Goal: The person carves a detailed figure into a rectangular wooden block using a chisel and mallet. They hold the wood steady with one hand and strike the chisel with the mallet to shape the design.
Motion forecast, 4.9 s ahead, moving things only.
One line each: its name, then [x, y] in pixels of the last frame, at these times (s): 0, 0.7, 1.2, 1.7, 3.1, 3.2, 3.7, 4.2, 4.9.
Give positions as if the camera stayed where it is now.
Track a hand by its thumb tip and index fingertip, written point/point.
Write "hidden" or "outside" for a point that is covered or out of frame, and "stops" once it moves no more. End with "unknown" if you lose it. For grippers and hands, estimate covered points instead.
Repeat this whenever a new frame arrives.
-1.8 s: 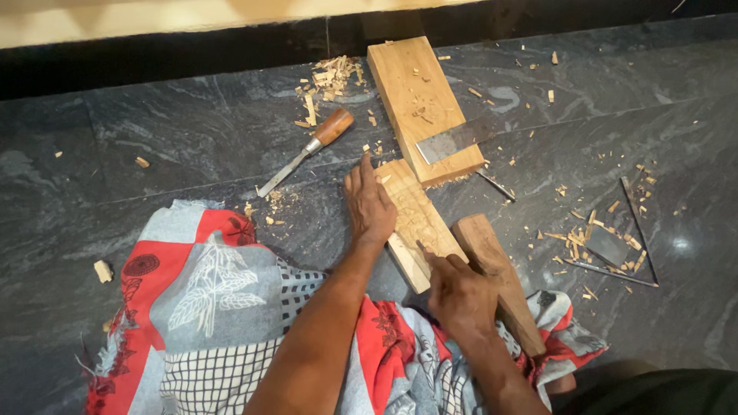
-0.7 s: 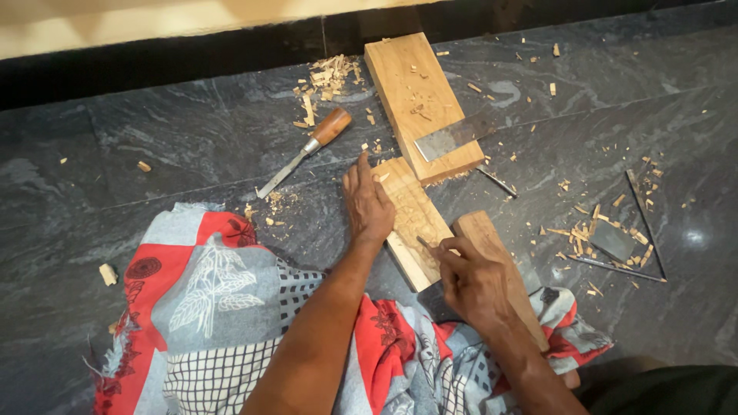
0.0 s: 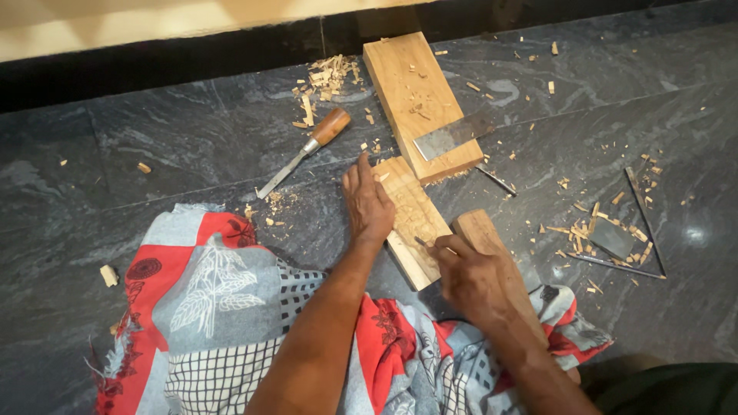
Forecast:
small metal carving chisel: [423, 243] [425, 244] [420, 241] [420, 241] [440, 245] [426, 243] [414, 247] stops
right hand: [442, 258]/[431, 252] [434, 256]/[426, 246] [440, 260]/[427, 249] [435, 260]/[427, 252] [448, 261]/[443, 241] [441, 265]/[432, 247] [427, 271]/[420, 256] stops

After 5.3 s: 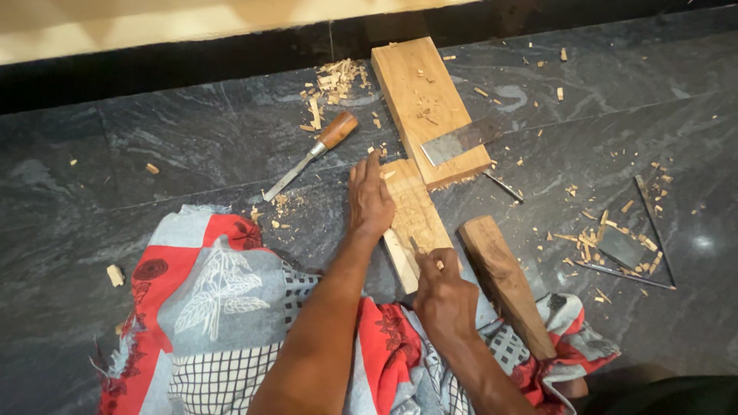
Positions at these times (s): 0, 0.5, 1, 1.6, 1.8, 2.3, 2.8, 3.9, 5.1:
small metal carving chisel: [415, 247] [417, 246] [416, 243] [421, 246] [417, 243] [443, 244] [406, 250] [419, 244] [422, 238]
right hand: [428, 270]/[419, 259] [427, 269]/[421, 254] [425, 265]/[418, 254] [432, 268]/[426, 252] [426, 268]/[420, 256] [447, 263]/[444, 247] [411, 270]/[408, 256] [438, 269]/[422, 245] [448, 254]/[426, 236]

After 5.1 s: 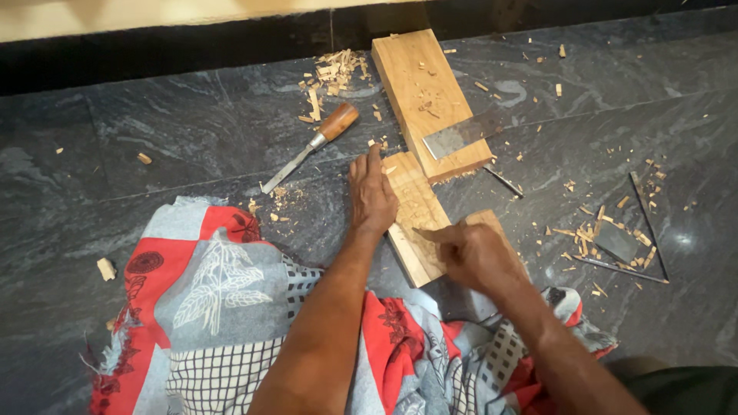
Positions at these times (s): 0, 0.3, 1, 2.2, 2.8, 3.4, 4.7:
small metal carving chisel: [421, 232] [460, 233] [417, 236] [425, 246] stops
right hand: [448, 248]/[426, 230] [473, 245]/[463, 232] [426, 267]/[420, 242] [442, 272]/[432, 252] [442, 269]/[432, 249] [435, 266]/[426, 247] [438, 272]/[428, 249]

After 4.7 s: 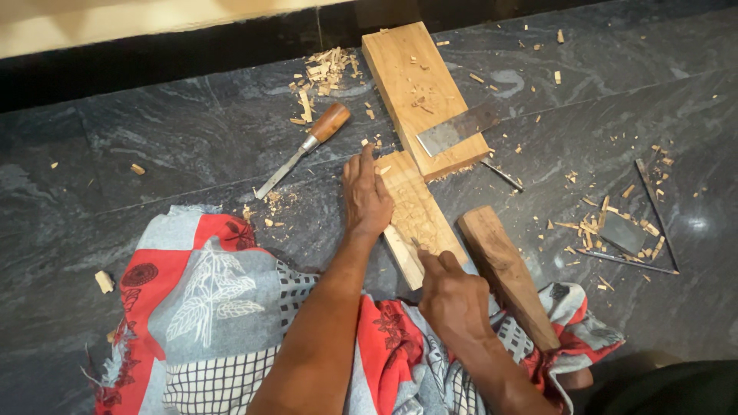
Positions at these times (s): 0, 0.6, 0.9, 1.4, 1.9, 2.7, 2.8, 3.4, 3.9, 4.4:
small metal carving chisel: [417, 246] [415, 242] [421, 250] [415, 243] [411, 239] [412, 239] [412, 239] [429, 230] [413, 238] hidden
left hand: [377, 175]/[370, 142] [376, 175]/[369, 142] [375, 177]/[369, 144] [375, 172]/[368, 142] [375, 174]/[368, 142] [375, 177]/[366, 144] [376, 175]/[367, 143] [375, 176]/[366, 143] [376, 175]/[367, 144] [363, 166]/[350, 143]
right hand: [435, 275]/[424, 252] [424, 272]/[417, 247] [435, 270]/[426, 251] [433, 268]/[420, 247] [421, 271]/[414, 245] [424, 270]/[416, 243] [423, 270]/[416, 244] [435, 258]/[434, 235] [427, 266]/[419, 244] [444, 260]/[430, 236]

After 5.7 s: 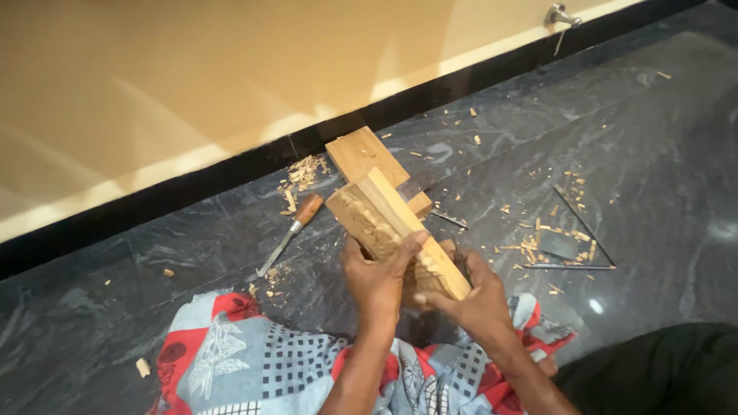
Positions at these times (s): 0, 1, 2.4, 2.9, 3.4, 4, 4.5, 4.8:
carved wooden block: [398, 239] [425, 281] [428, 283] [428, 283] [426, 281] [403, 274] [381, 293] [366, 295]
left hand: [420, 234]/[382, 227] [379, 254]/[404, 245] [377, 254]/[409, 250] [377, 254]/[406, 244] [372, 253]/[405, 250] [362, 263]/[375, 246] [353, 292]/[354, 276] [298, 296]/[316, 269]
right hand: [424, 294]/[445, 253] [478, 291]/[455, 284] [473, 292]/[452, 285] [471, 297]/[452, 297] [473, 295]/[456, 290] [467, 300]/[469, 270] [462, 308]/[459, 275] [403, 329]/[392, 294]

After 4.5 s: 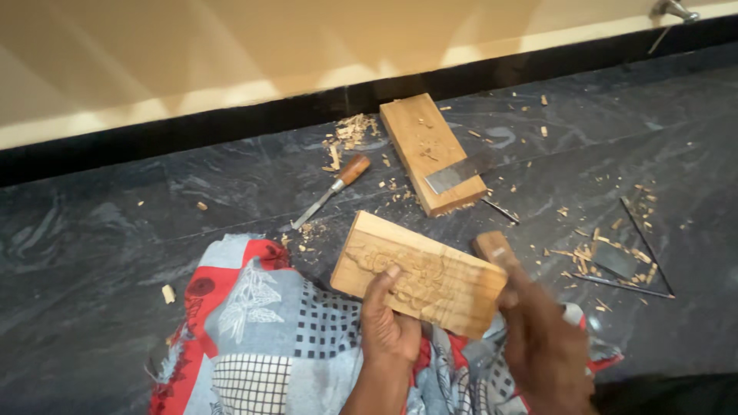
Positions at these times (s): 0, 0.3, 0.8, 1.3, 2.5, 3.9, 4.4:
carved wooden block: [419, 274] [404, 274] [382, 271] [373, 277] [373, 279] [371, 275] [368, 272]
small metal carving chisel: hidden [429, 273] [385, 277] [376, 282] stops
left hand: [390, 270]/[390, 253] [334, 269]/[351, 242] [303, 275]/[325, 249] [293, 285]/[319, 258] [295, 282]/[327, 254] [294, 280]/[329, 253] [292, 280]/[322, 252]
right hand: [509, 300]/[511, 264] [443, 315]/[437, 277] [403, 313]/[393, 278] [396, 319]/[384, 286] [392, 321]/[376, 283] stops

